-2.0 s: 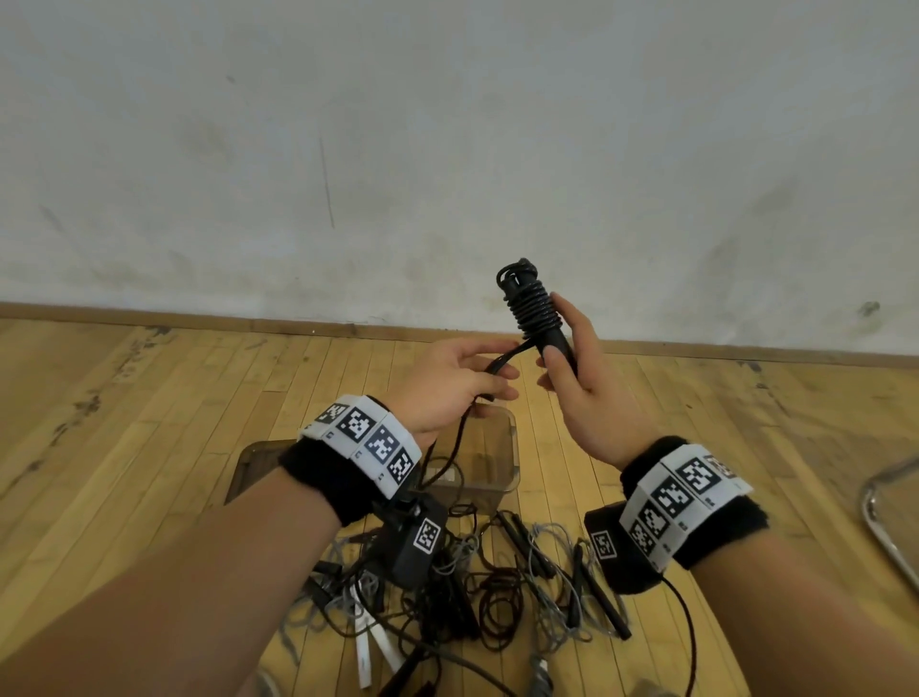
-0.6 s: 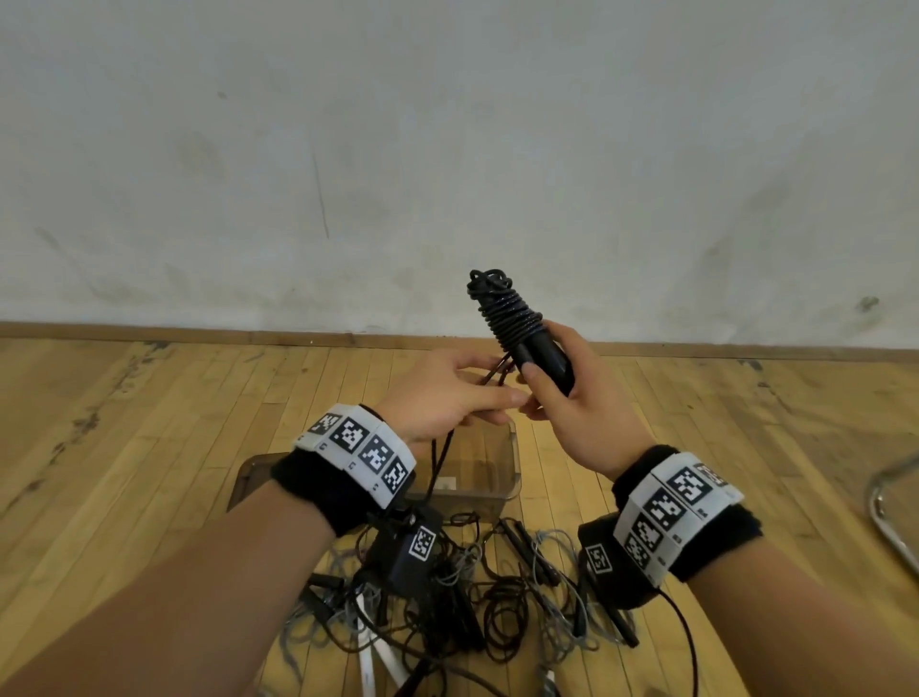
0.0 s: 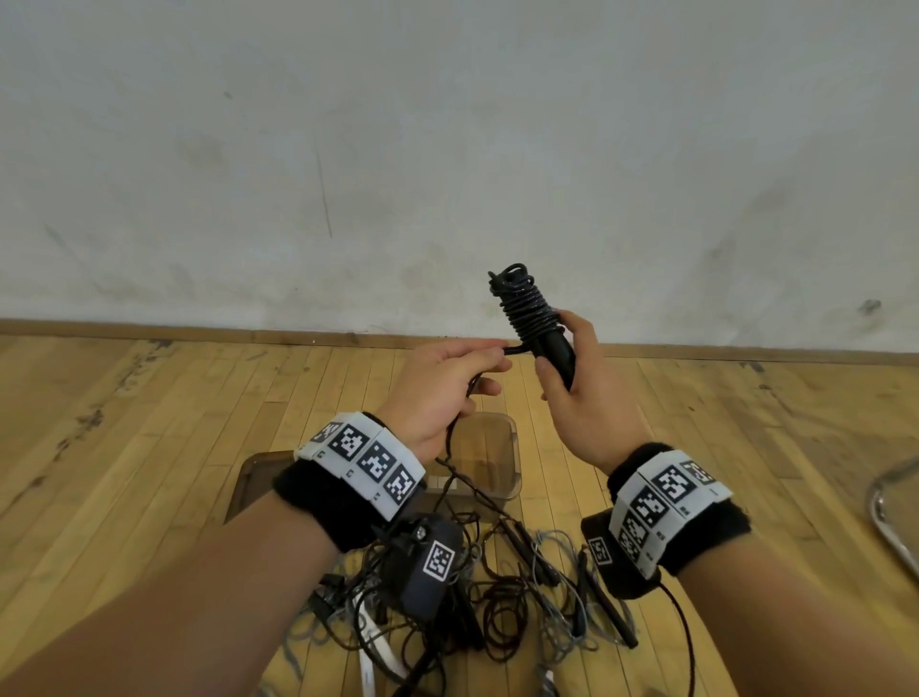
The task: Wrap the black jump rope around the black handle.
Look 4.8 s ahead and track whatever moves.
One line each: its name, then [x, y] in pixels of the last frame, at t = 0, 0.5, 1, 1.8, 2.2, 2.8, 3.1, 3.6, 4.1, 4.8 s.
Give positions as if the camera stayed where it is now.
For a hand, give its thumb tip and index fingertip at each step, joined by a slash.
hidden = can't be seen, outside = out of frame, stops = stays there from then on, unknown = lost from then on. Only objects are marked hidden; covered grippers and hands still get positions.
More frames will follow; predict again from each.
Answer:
black jump rope with black handles: [533, 322] [508, 333] [511, 334] [520, 336] [500, 342] [514, 339] [522, 338] [499, 336] [513, 338] [516, 332]
left hand: [496, 352]/[507, 344] [515, 338]/[510, 345] [507, 334]/[492, 346] [501, 361]/[509, 349] [507, 329]/[492, 349] [498, 327]/[515, 359] [500, 333]/[508, 348] [508, 332]/[509, 349] [506, 338]/[520, 339] [503, 338]/[499, 343]
right hand: [541, 358]/[549, 311] [496, 381]/[523, 305] [519, 371]/[523, 321] [530, 365]/[533, 332] [508, 376]/[516, 329] [513, 379]/[522, 328] [523, 377]/[538, 323] [527, 356]/[517, 324] [510, 374]/[510, 357] [516, 371]/[532, 311]

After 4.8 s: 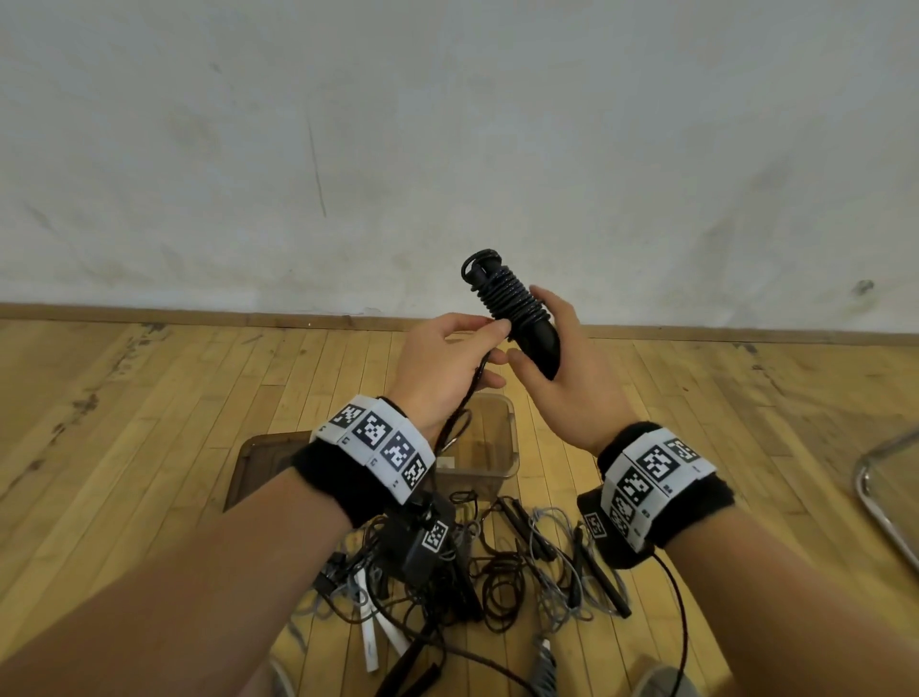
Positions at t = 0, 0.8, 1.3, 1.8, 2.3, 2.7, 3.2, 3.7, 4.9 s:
left hand: [504, 317]/[499, 322] [503, 315]/[506, 326] [507, 320]/[503, 333] [501, 318]/[496, 332] [504, 326]/[490, 344] [501, 311]/[495, 328] [505, 325]/[513, 324] [497, 315]/[500, 336] [498, 313]/[501, 324]
right hand: [516, 350]/[533, 290] [506, 350]/[533, 296] [504, 357]/[535, 301] [518, 343]/[523, 305] [517, 344]/[523, 301] [504, 344]/[515, 283] [498, 347]/[528, 308] [504, 353]/[533, 290] [517, 332]/[502, 309]

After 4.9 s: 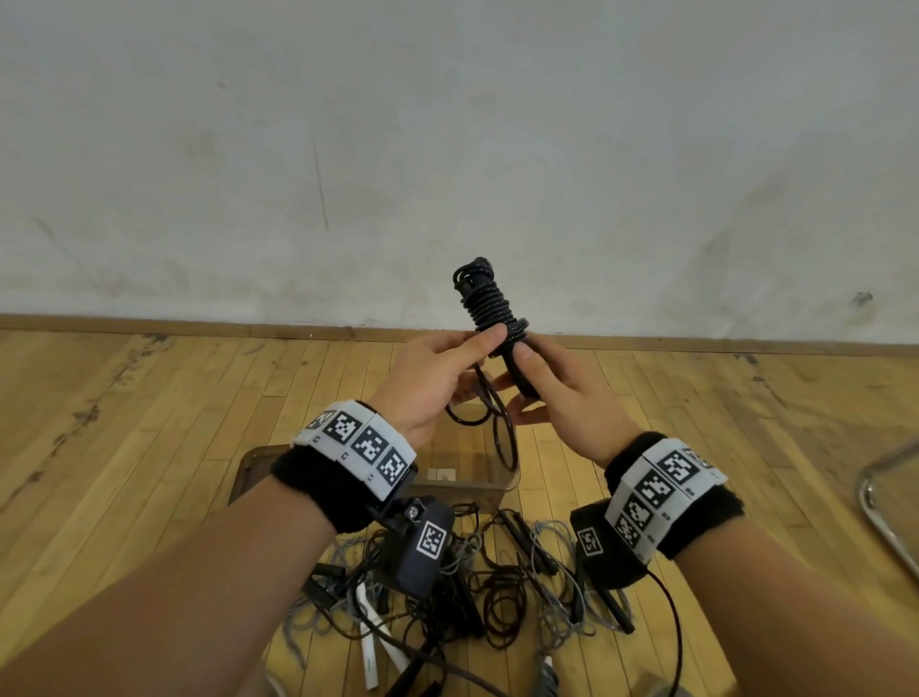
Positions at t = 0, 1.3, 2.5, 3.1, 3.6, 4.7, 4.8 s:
black jump rope with black handles: [500, 326] [521, 321] [512, 320] [509, 327] [522, 319] [513, 325] [516, 327]
left hand: [499, 328]/[502, 338] [503, 340]/[495, 342] [492, 336]/[497, 357] [505, 332]/[511, 359] [506, 368]/[504, 355] [526, 403]/[531, 371] [516, 379]/[523, 366]
right hand: [518, 346]/[503, 324] [506, 356]/[550, 322] [510, 355]/[539, 299] [505, 367]/[524, 305] [526, 359]/[543, 302] [527, 355]/[532, 309] [525, 357]/[540, 304]

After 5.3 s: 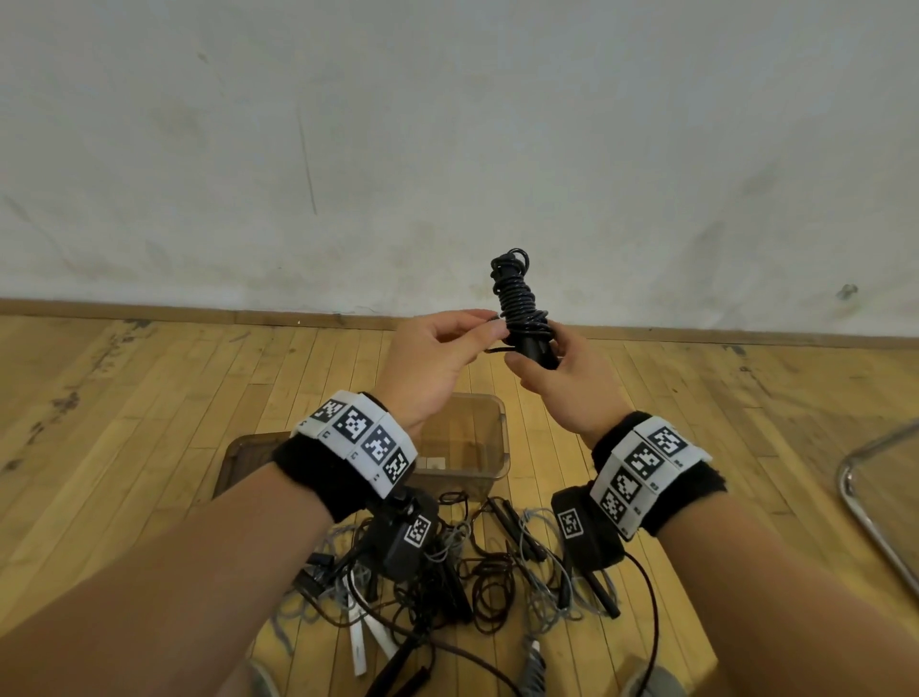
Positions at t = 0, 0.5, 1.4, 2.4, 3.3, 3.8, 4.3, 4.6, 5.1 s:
black jump rope with black handles: [524, 312] [534, 312] [519, 314] [509, 334] [512, 342] [513, 348] [515, 350] [519, 346] [512, 337]
left hand: [496, 322]/[502, 322] [486, 317]/[490, 317] [526, 343]/[527, 339] [494, 339]/[498, 330] [499, 361]/[497, 348] [498, 357]/[496, 351] [508, 351]/[501, 345] [504, 337]/[495, 335] [508, 349]/[493, 330]
right hand: [505, 353]/[516, 322] [495, 365]/[534, 327] [491, 361]/[520, 318] [507, 350]/[512, 321] [504, 358]/[504, 339] [505, 350]/[511, 344] [525, 336]/[508, 350] [530, 335]/[515, 347] [526, 335]/[512, 339]

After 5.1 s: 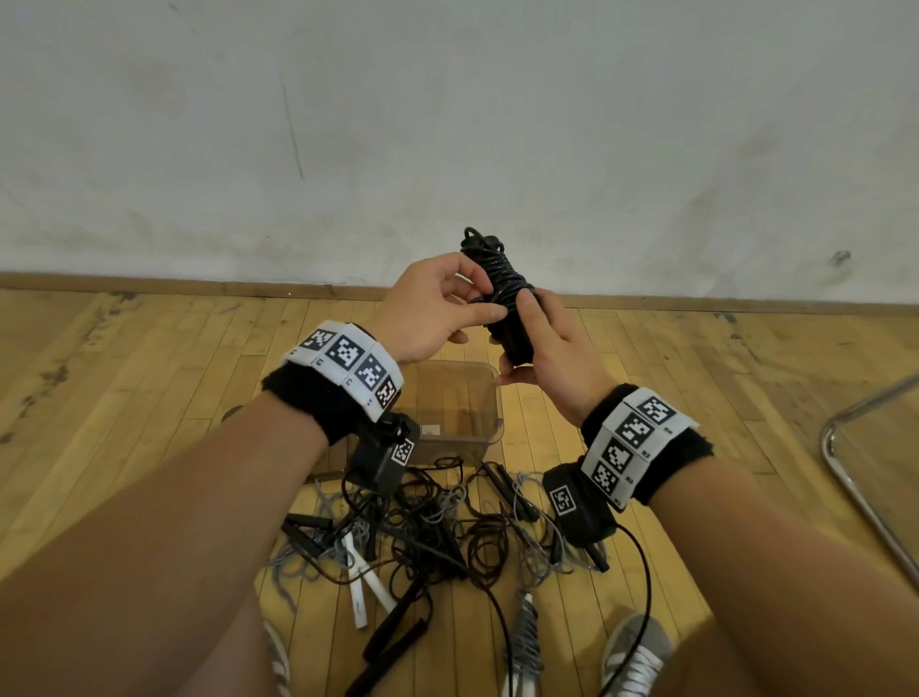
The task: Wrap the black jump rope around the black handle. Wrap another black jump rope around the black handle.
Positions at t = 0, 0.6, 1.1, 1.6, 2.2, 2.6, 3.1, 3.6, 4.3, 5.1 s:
black jump rope with black handles: [505, 295] [511, 291] [500, 319] [481, 547] [474, 646] [482, 628] stops
black jump rope with long black handles: [396, 627] [396, 627] [396, 627] [396, 627] [396, 627] [405, 606] [407, 607] [439, 530] [495, 359] [518, 306]
left hand: [501, 308]/[486, 289] [483, 286]/[476, 271] [474, 298]/[475, 284] [470, 527]/[471, 509] [456, 631]/[465, 614] [403, 610]/[406, 582] [414, 628]/[407, 623] [452, 507]/[436, 503] [491, 338]/[483, 359] [463, 265]/[482, 266]
right hand: [520, 293]/[505, 299] [530, 295]/[516, 292] [499, 326]/[521, 286] [464, 547]/[491, 525] [474, 638]/[494, 645] [413, 639]/[413, 617] [429, 611]/[435, 587] [449, 472]/[447, 480] [474, 318]/[476, 298] [498, 277]/[479, 262]

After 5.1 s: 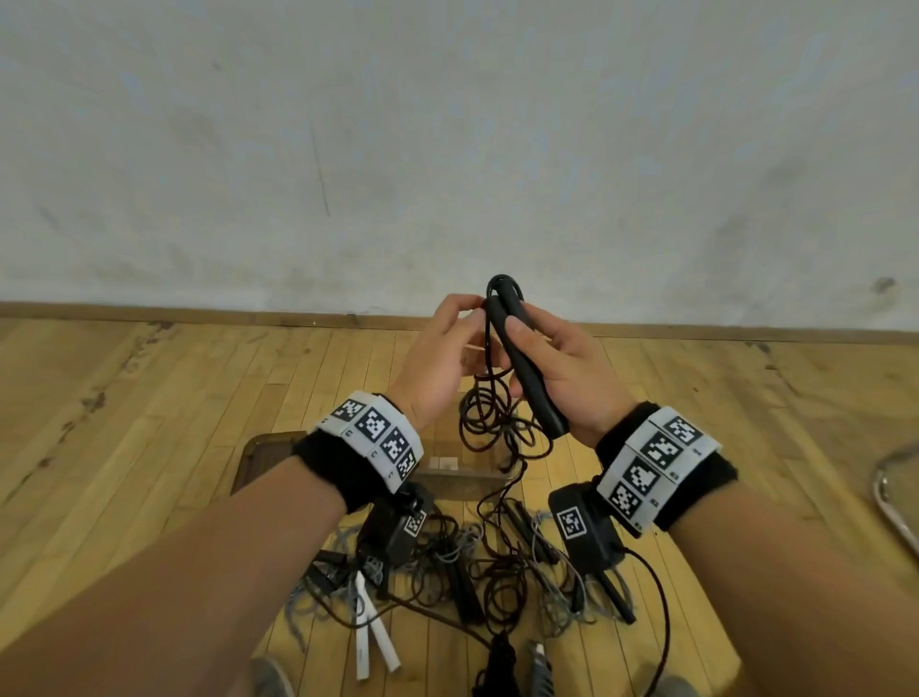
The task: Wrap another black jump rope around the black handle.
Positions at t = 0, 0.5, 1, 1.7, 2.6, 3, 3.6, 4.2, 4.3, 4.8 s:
black jump rope with long black handles: [523, 359] [532, 359] [530, 368] [507, 376] [536, 361] [513, 372] [495, 391] [530, 357] [537, 350] [543, 351]
left hand: [474, 307]/[493, 307] [483, 309]/[513, 312] [501, 306]/[518, 333] [518, 322]/[515, 334] [498, 361]/[498, 362] [496, 355]/[501, 358] [485, 321]/[484, 343] [498, 333]/[509, 347] [499, 339]/[512, 345] [506, 355]/[515, 375]
right hand: [509, 320]/[490, 304] [519, 317]/[488, 314] [509, 338]/[527, 321] [490, 358]/[481, 334] [520, 346]/[525, 325] [515, 381]/[511, 350] [488, 398]/[475, 384] [517, 348]/[515, 364] [527, 342]/[525, 353] [535, 351]/[534, 353]

